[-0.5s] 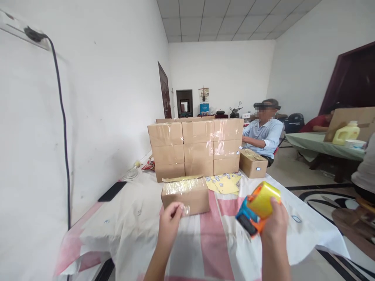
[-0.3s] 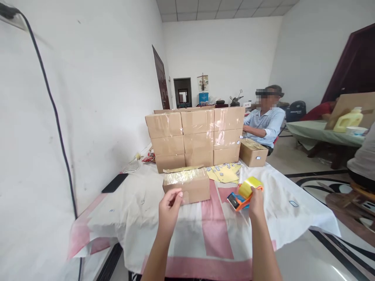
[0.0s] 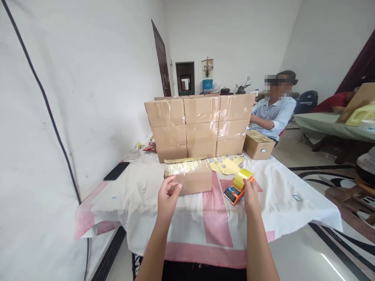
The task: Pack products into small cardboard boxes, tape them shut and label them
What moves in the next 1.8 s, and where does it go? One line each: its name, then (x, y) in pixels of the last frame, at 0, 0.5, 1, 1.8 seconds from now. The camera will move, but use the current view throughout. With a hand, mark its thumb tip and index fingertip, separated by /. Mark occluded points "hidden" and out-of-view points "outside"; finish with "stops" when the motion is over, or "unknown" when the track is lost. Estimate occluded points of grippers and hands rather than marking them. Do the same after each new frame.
strip of clear tape: (178, 187) (181, 192) (175, 197) (171, 160)
left hand: (181, 184)/(175, 178) (182, 190)/(173, 177) (174, 196)/(164, 181) (167, 175)/(163, 164)
right hand: (244, 180)/(243, 181) (222, 174)/(222, 174) (179, 193)/(178, 197) unknown

